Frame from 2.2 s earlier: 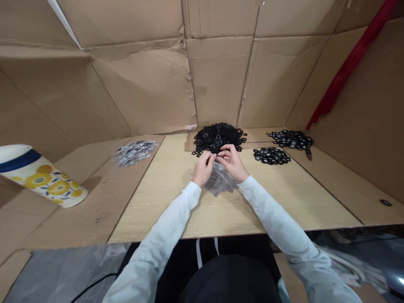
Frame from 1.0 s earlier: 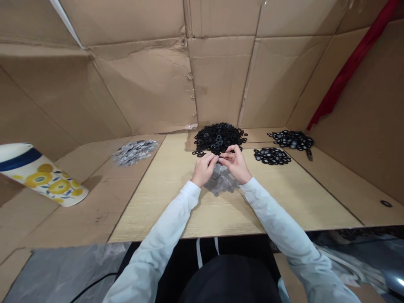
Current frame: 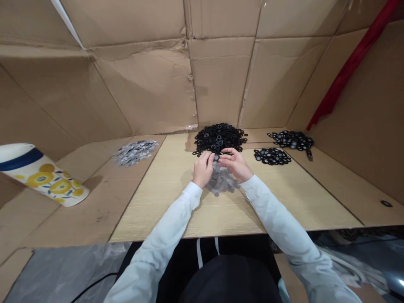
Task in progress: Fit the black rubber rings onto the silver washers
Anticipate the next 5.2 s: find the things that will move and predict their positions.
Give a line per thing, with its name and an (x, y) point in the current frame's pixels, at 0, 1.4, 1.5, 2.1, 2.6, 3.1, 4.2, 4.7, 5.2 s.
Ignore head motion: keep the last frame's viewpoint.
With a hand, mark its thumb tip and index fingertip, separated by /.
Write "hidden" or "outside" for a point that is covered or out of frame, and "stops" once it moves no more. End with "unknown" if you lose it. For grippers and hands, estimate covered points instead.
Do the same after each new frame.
left hand: (213, 155)/(214, 163) (220, 165)/(222, 164) (220, 162)/(221, 162) (218, 158)/(218, 158) (220, 166)/(220, 167) (220, 162)/(218, 169) (217, 154)/(219, 163) (216, 154)/(218, 160) (220, 158)/(219, 162)
right hand: (218, 160)/(223, 152) (219, 166)/(220, 158) (219, 165)/(221, 156) (218, 161)/(226, 154) (222, 168)/(215, 160) (219, 167)/(222, 157) (222, 158)/(221, 154) (219, 157)/(221, 159) (221, 156)/(221, 160)

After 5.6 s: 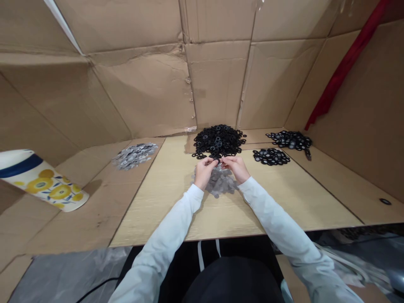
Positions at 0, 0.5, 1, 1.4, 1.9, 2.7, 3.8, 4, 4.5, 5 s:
black rubber ring: (219, 161) (217, 161) (219, 163) (219, 162) (218, 161) (217, 162) (231, 157) hidden hidden hidden
silver washer: (218, 161) (217, 161) (218, 163) (218, 162) (218, 162) (217, 162) (231, 157) hidden hidden hidden
black rubber ring: hidden hidden hidden hidden hidden hidden (221, 160) (221, 160) (224, 168) (222, 161)
left hand: (218, 161)/(217, 165) (215, 160)/(217, 160) (219, 165)/(219, 166) (217, 162)/(218, 162) (217, 160)/(217, 161) (217, 162)/(218, 166) (212, 159)/(208, 153) (209, 157)/(207, 152) stops
right hand: (220, 157)/(220, 164) (219, 159)/(219, 162) (218, 165)/(218, 166) (218, 163)/(218, 165) (218, 162)/(217, 164) (216, 163)/(216, 166) (231, 159)/(229, 159) (219, 180)/(217, 172) (223, 174)/(220, 169) (220, 163)/(223, 163)

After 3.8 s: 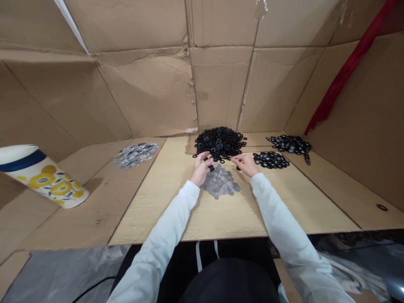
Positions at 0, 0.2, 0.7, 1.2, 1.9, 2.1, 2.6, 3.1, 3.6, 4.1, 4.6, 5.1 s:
black rubber ring: (222, 161) (222, 161) (224, 169) (223, 162) (218, 165) (220, 162) (219, 164) (221, 163) (221, 165) (221, 163) stops
silver washer: (211, 167) (210, 167) (211, 167) (213, 168) (213, 168) (213, 167) (219, 165) (220, 164) (220, 165) (221, 164) stops
left hand: (213, 160)/(209, 153) (211, 158)/(208, 153) (209, 158)/(209, 153) (210, 159)/(210, 154) (210, 157)/(213, 152) (212, 157)/(213, 155) (219, 164)/(219, 165) (220, 163)/(219, 164) (222, 163)/(221, 166) (219, 164)/(220, 170) (219, 160)/(218, 169) (219, 160)/(219, 166)
right hand: (231, 161)/(230, 161) (219, 181)/(217, 173) (223, 175)/(220, 170) (221, 164)/(224, 164) (220, 166)/(223, 165) (223, 163)/(226, 162) (220, 162)/(221, 162) (221, 161)/(223, 162) (219, 162)/(221, 164) (220, 163)/(227, 156) (219, 159)/(227, 157) (220, 161)/(229, 154)

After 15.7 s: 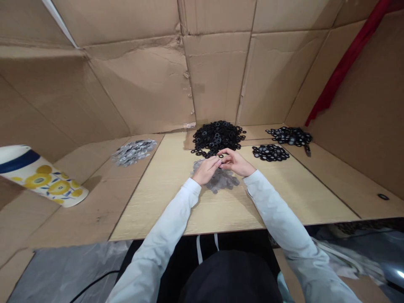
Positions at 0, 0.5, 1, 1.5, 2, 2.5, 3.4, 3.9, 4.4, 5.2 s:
left hand: (221, 161)/(220, 169) (219, 156)/(217, 166) (220, 159)/(219, 167) (221, 160)/(221, 164) (219, 158)/(222, 161) (220, 158)/(223, 163) (222, 159)/(217, 154) (222, 158)/(219, 153) (221, 158)/(223, 161) (221, 159)/(221, 163)
right hand: (220, 168)/(219, 157) (219, 161)/(225, 152) (221, 161)/(224, 155) (223, 163)/(217, 160) (222, 159)/(224, 156) (221, 161)/(220, 155) (226, 149)/(223, 148) (225, 156)/(221, 148) (222, 158)/(220, 154) (223, 163)/(212, 157)

